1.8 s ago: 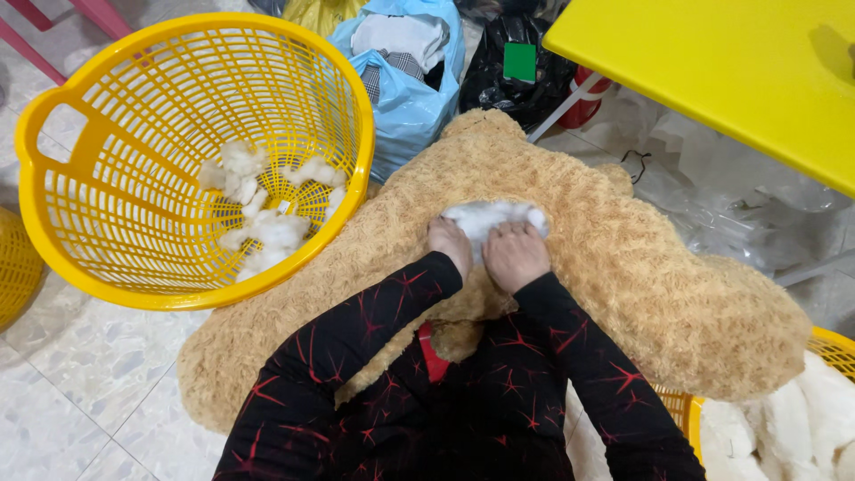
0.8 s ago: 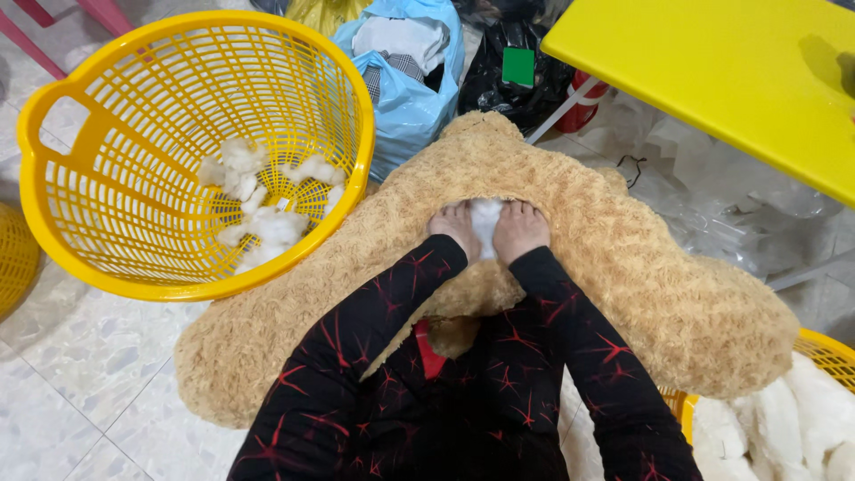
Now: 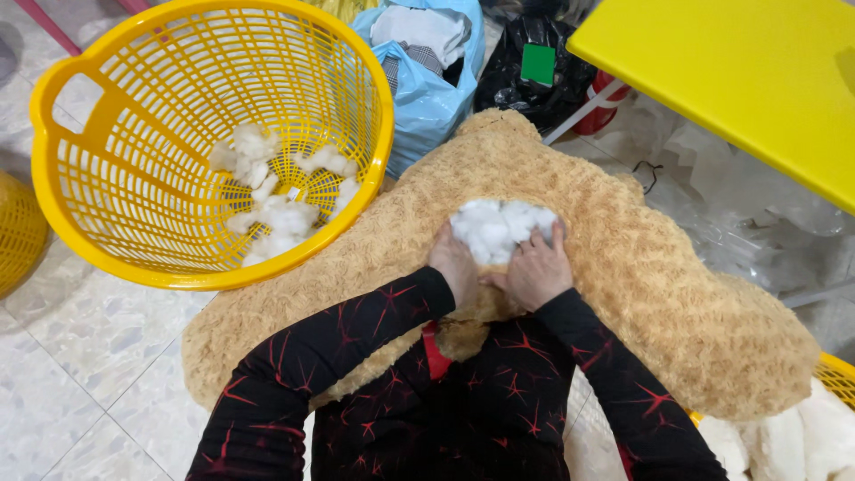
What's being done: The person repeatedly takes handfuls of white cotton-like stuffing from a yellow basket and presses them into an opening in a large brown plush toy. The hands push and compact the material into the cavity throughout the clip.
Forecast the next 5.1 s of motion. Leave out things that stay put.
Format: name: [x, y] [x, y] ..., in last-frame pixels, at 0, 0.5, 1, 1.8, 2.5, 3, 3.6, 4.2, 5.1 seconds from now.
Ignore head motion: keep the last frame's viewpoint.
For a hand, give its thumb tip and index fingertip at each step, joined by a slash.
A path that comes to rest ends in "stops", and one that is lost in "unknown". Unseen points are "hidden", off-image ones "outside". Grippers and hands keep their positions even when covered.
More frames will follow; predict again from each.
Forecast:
yellow plastic basket: [218, 144] [218, 144] [224, 141] [209, 127] [220, 142] stops
white stuffing clump: [325, 162] [341, 173] [352, 181] [343, 157] [490, 217] [522, 224] [516, 222] [508, 224] [518, 221]
left hand: [473, 281]/[458, 251] [320, 158]/[323, 150] [360, 189]/[347, 159] [323, 155]/[318, 148] [462, 218]/[485, 200] [475, 235]/[472, 223] [464, 241]/[486, 205] [480, 236]/[478, 215] [473, 196]/[480, 196]
right hand: [481, 281]/[520, 247] [469, 203]/[458, 185] [366, 167]/[369, 133] [330, 176]/[354, 103] [507, 217]/[505, 209] [558, 220]/[559, 199] [512, 263]/[510, 242] [509, 255]/[524, 221] [574, 226]/[573, 220]

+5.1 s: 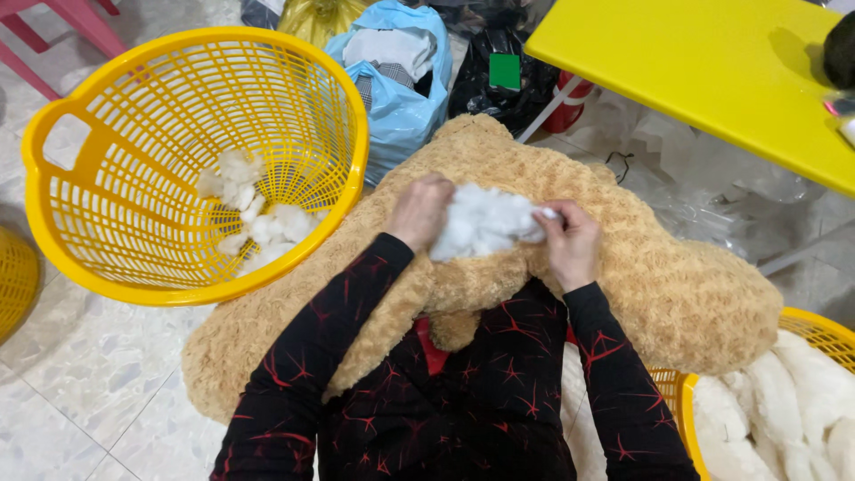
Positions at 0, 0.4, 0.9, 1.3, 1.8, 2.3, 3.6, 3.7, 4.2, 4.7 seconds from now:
left hand: [444, 198]/[450, 197] [467, 213]/[474, 211] [433, 200]/[438, 196] [484, 253]/[490, 191] [448, 207]/[454, 203] [467, 255]/[461, 229] [456, 239]/[461, 210] [459, 226]/[463, 199] [431, 281]/[459, 227] [298, 229]/[300, 206]
right hand: [540, 215]/[538, 210] [491, 231]/[489, 209] [545, 208]/[547, 202] [495, 227]/[501, 203] [536, 216]/[534, 212] [474, 259]/[478, 228] [476, 236]/[473, 208] [475, 230]/[474, 203] [488, 268]/[469, 213] [312, 209]/[309, 197]

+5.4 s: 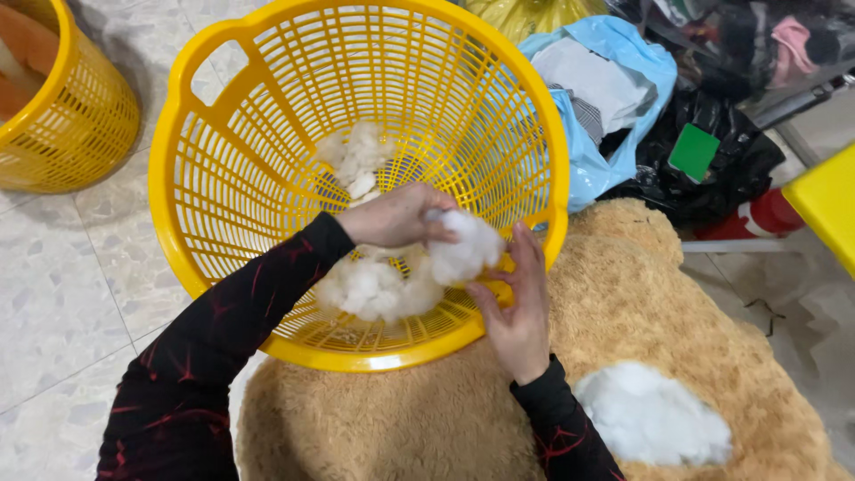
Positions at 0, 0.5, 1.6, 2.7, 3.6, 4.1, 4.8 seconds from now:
large brown plush toy: [608, 387] [608, 387] [628, 387] [605, 377] [583, 358] [602, 380] [599, 372]
white stuffing clump: [462, 246] [600, 362] [686, 414] [661, 396] [613, 355] [662, 397] [652, 390]
left hand: [455, 239]/[451, 229] [606, 319]/[606, 317] [631, 439]/[671, 400] [593, 407]/[583, 382] [600, 351]/[599, 316] [594, 431]/[630, 390] [572, 405]/[568, 397]
right hand: [474, 284]/[514, 231] [615, 367]/[618, 347] [644, 453]/[659, 413] [648, 456]/[664, 414] [634, 357]/[642, 343] [607, 473]/[651, 409] [619, 457]/[635, 436]

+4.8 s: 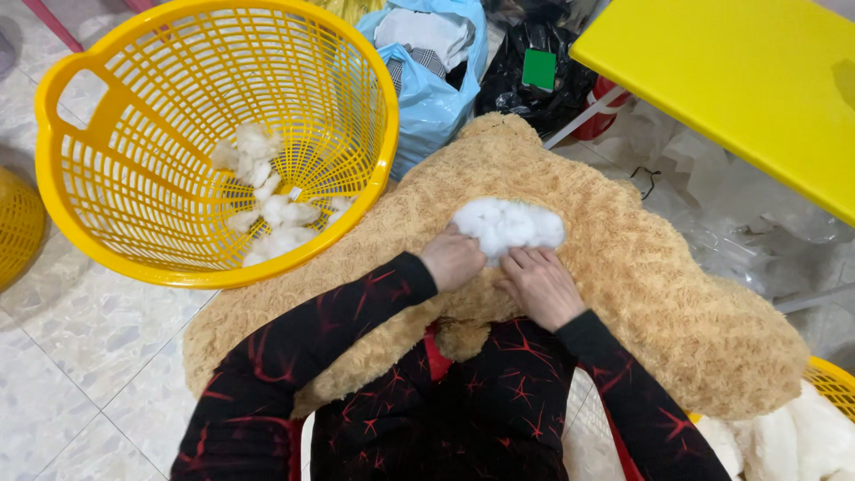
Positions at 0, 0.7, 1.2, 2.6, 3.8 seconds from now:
white stuffing clump: [508, 227] [506, 226] [490, 222] hidden hidden
white stuffing clump: [281, 211] [281, 211] [281, 211] [288, 169] [524, 229]
left hand: [466, 267]/[464, 265] [486, 230]/[485, 207] [481, 262]/[494, 226] [274, 169]/[285, 158] [508, 228]/[505, 212]
right hand: [499, 282]/[508, 265] [520, 220]/[531, 215] [509, 235]/[512, 207] [337, 166]/[338, 132] [545, 235]/[541, 209]

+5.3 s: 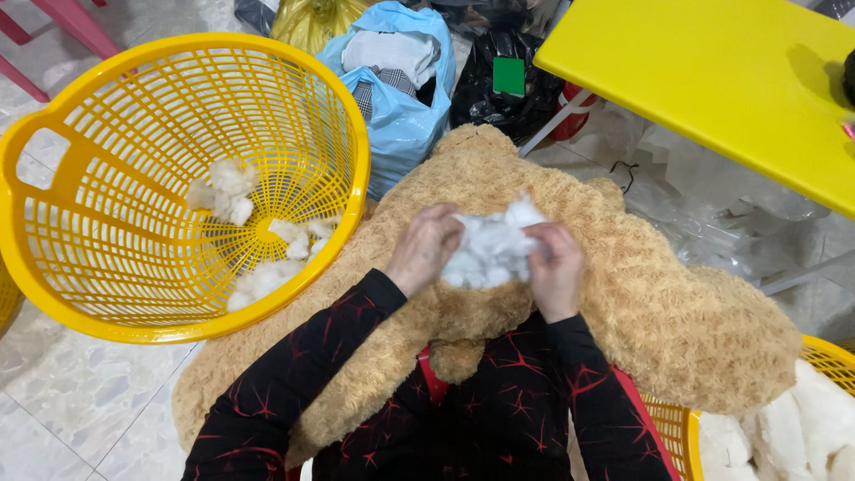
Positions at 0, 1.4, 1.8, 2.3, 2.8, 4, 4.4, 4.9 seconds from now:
white stuffing clump: [496, 240] [476, 240] [483, 244] [481, 231] [487, 244] [485, 237] [480, 242] [487, 240]
left hand: [459, 236]/[460, 234] [453, 255]/[460, 234] [449, 266]/[461, 240] [472, 278]/[481, 237] [476, 254]/[470, 215] [464, 250]/[461, 219] [438, 263]/[451, 237] [450, 284]/[438, 270]
right hand: [533, 248]/[525, 236] [492, 237]/[494, 220] [504, 258]/[511, 227] [489, 259]/[500, 229] [501, 222]/[510, 228] [482, 254]/[500, 223] [498, 262]/[498, 235] [493, 303]/[513, 294]

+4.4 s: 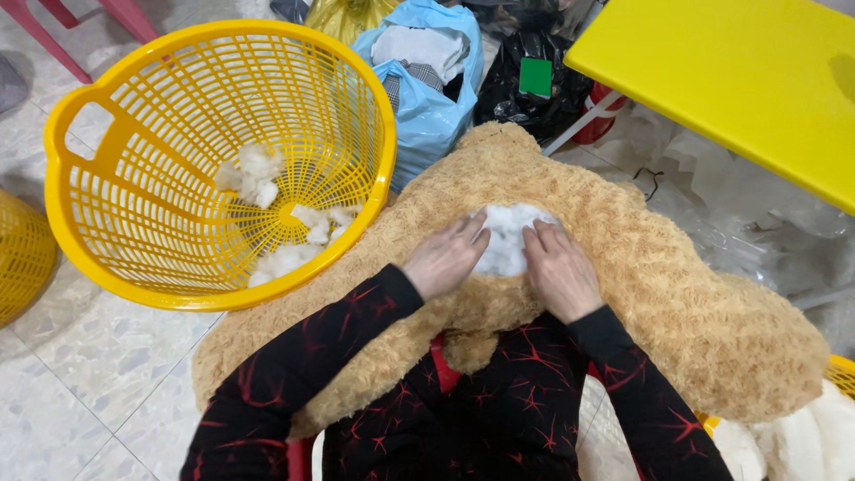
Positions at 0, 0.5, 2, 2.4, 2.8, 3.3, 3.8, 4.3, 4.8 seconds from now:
yellow plastic basket: [223, 166] [223, 166] [223, 166] [224, 142] [215, 133] [213, 139] [225, 150] stops
white stuffing clump: [319, 222] [319, 222] [319, 222] [343, 232] [361, 235] [343, 221] [441, 195] [525, 219] [513, 238]
left hand: [462, 256]/[476, 231] [470, 278]/[459, 264] [419, 234]/[414, 215] [328, 235]/[325, 224] [364, 249]/[364, 242] [343, 211]/[344, 203] [434, 188]/[437, 171] [503, 235]/[511, 201] [482, 230]/[477, 231]
right hand: [523, 259]/[525, 232] [513, 300]/[535, 293] [487, 267]/[473, 232] [367, 246]/[360, 227] [366, 246]/[357, 230] [361, 242]/[353, 227] [456, 220]/[449, 181] [540, 237]/[548, 201] [553, 256]/[542, 243]

